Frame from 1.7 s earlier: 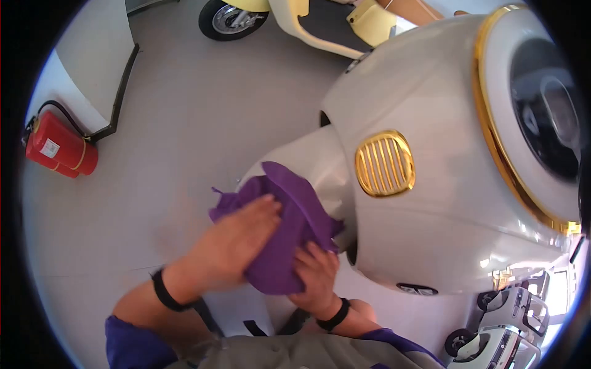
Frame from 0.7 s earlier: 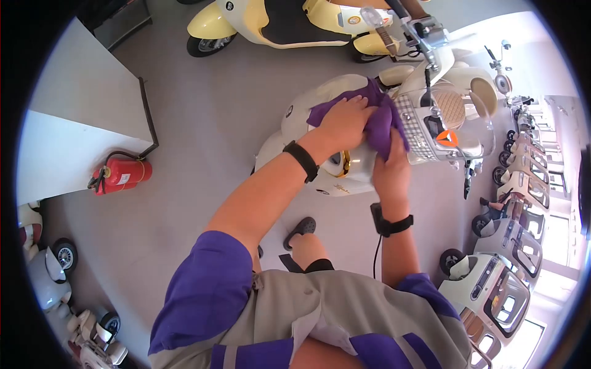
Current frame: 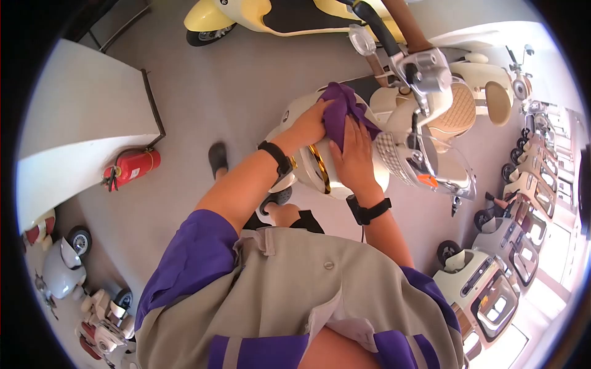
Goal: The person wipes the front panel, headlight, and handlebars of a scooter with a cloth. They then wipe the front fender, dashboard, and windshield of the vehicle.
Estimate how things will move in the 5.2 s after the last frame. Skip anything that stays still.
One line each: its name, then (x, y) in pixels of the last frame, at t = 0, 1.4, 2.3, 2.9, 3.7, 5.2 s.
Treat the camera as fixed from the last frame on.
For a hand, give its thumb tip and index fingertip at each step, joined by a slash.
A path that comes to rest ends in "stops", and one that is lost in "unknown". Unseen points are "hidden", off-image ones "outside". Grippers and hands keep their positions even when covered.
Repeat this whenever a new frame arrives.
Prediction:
purple cleaning cloth: (344, 111) (332, 99) (458, 173) (471, 80) (366, 166) (372, 168)
left hand: (330, 120)/(336, 102) (335, 107)/(337, 99) (422, 162)/(466, 166) (435, 55)/(470, 70) (338, 162)/(363, 164) (339, 173)/(365, 161)
right hand: (331, 144)/(349, 117) (334, 119)/(343, 97) (426, 211)/(455, 195) (441, 132)/(482, 111) (347, 182)/(371, 175) (365, 190)/(377, 181)

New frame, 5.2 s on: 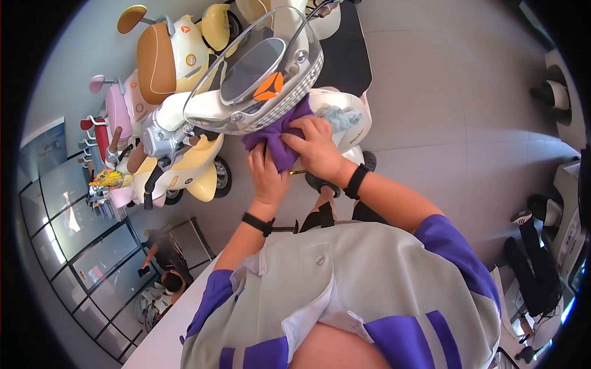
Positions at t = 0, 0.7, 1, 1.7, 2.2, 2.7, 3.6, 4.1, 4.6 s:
purple cleaning cloth: (279, 134) (308, 95) (265, 145) (256, 150) (177, 156) (179, 128) (217, 112) (207, 122) (255, 64)
left hand: (287, 161)/(273, 139) (292, 126)/(289, 101) (271, 171)/(258, 150) (268, 174)/(258, 155) (189, 183)/(162, 173) (187, 165)/(154, 157) (218, 142)/(189, 125) (210, 148)/(179, 137) (286, 89)/(285, 56)
right hand: (297, 148)/(286, 137) (313, 101)/(312, 82) (280, 156)/(263, 148) (273, 164)/(259, 157) (215, 156)/(177, 152) (227, 123)/(188, 116) (260, 129)/(227, 121) (238, 140)/(215, 132) (296, 62)/(310, 21)

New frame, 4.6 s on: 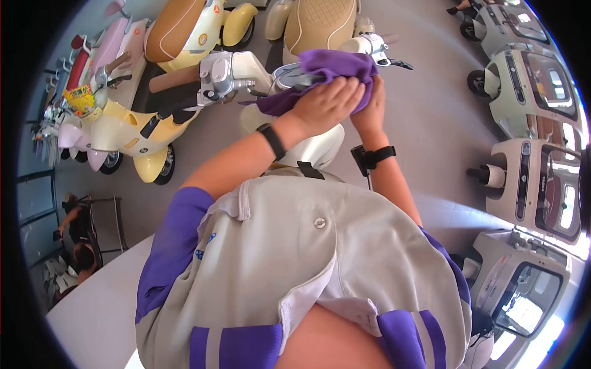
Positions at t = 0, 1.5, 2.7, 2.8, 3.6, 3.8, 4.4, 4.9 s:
purple cleaning cloth: (328, 76) (336, 84) (330, 93) (322, 100) (280, 80) (280, 78) (289, 53) (318, 49)
left hand: (346, 101)/(362, 85) (375, 102)/(381, 97) (336, 106)/(342, 96) (316, 109)/(319, 101) (282, 62)/(273, 50) (282, 64)/(277, 49) (280, 44)/(274, 26) (313, 45)/(309, 29)
right hand: (345, 89)/(368, 73) (367, 101)/(368, 95) (358, 109)/(357, 90) (347, 107)/(339, 89) (316, 75)/(303, 70) (321, 70)/(308, 66) (315, 42)/(307, 32) (337, 33)/(327, 35)

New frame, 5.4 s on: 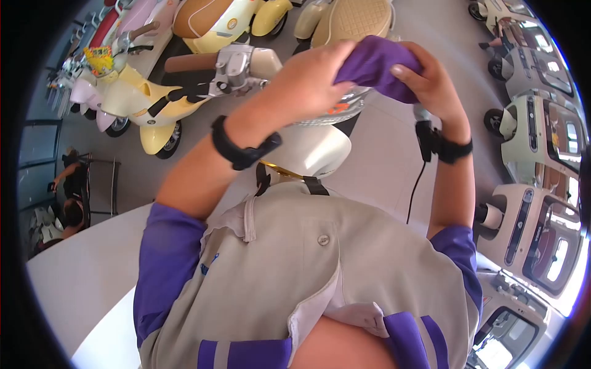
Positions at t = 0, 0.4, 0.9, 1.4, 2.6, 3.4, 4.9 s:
purple cleaning cloth: (377, 67) (273, 65) (164, 80) (159, 80) (179, 51) (206, 55) (212, 51)
left hand: (351, 87)/(355, 46) (234, 83)/(248, 57) (145, 100)/(160, 80) (156, 83)/(157, 69) (188, 38)/(203, 27) (204, 46)/(227, 38) (221, 40)/(245, 31)
right hand: (390, 66)/(389, 51) (296, 78)/(293, 46) (191, 90)/(174, 74) (165, 110)/(152, 88) (184, 60)/(187, 36) (200, 80)/(200, 54) (216, 73)/(210, 43)

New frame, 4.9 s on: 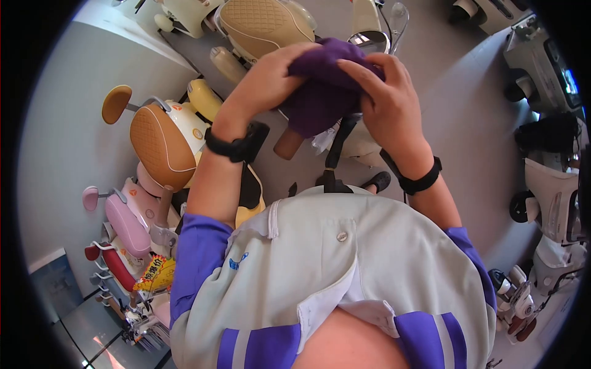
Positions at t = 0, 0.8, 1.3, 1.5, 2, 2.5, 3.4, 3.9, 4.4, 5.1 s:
purple cleaning cloth: (325, 83) (281, 109) (301, 116) (318, 130) (342, 118) (423, 88) (384, 112) (362, 130) (352, 141) (351, 149)
left hand: (306, 75)/(320, 48) (261, 121)/(258, 90) (279, 147)/(283, 110) (288, 148)/(302, 118) (310, 144)/(324, 113) (407, 124)/(428, 98) (373, 130)/(372, 108) (353, 142)/(347, 127) (340, 143)/(340, 128) (345, 164)/(347, 151)
right hand: (365, 87)/(341, 64) (313, 117)/(283, 89) (349, 121)/(320, 99) (348, 154)/(330, 134) (367, 146)/(357, 127) (424, 101)/(432, 86) (397, 119)/(384, 109) (369, 128)/(356, 117) (363, 134)/(351, 124) (363, 162)/(357, 158)

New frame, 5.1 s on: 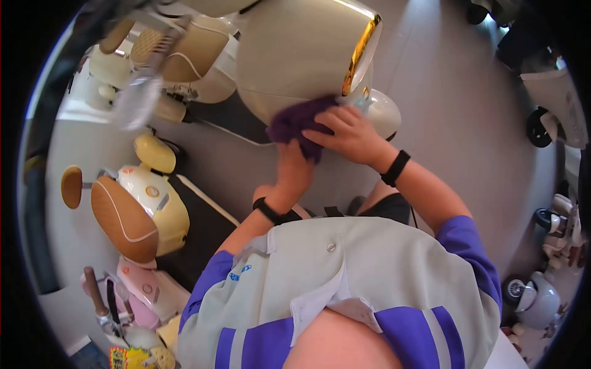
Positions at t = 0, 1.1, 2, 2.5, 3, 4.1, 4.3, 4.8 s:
purple cleaning cloth: (300, 125) (339, 112) (359, 105) (307, 118) (317, 134) (289, 135) (288, 141) (271, 140)
left hand: (308, 154)/(299, 134) (351, 119)/(354, 108) (362, 123)/(371, 112) (318, 133)/(316, 123) (316, 148)/(320, 144) (299, 143)/(285, 139) (298, 142)/(281, 140) (288, 147)/(266, 143)
right hand: (327, 136)/(309, 132) (357, 116)/(358, 103) (364, 106)/(372, 95) (332, 117)/(327, 108) (331, 140)/(330, 128) (313, 143)/(302, 135) (308, 146)/(293, 139) (291, 153)/(277, 149)

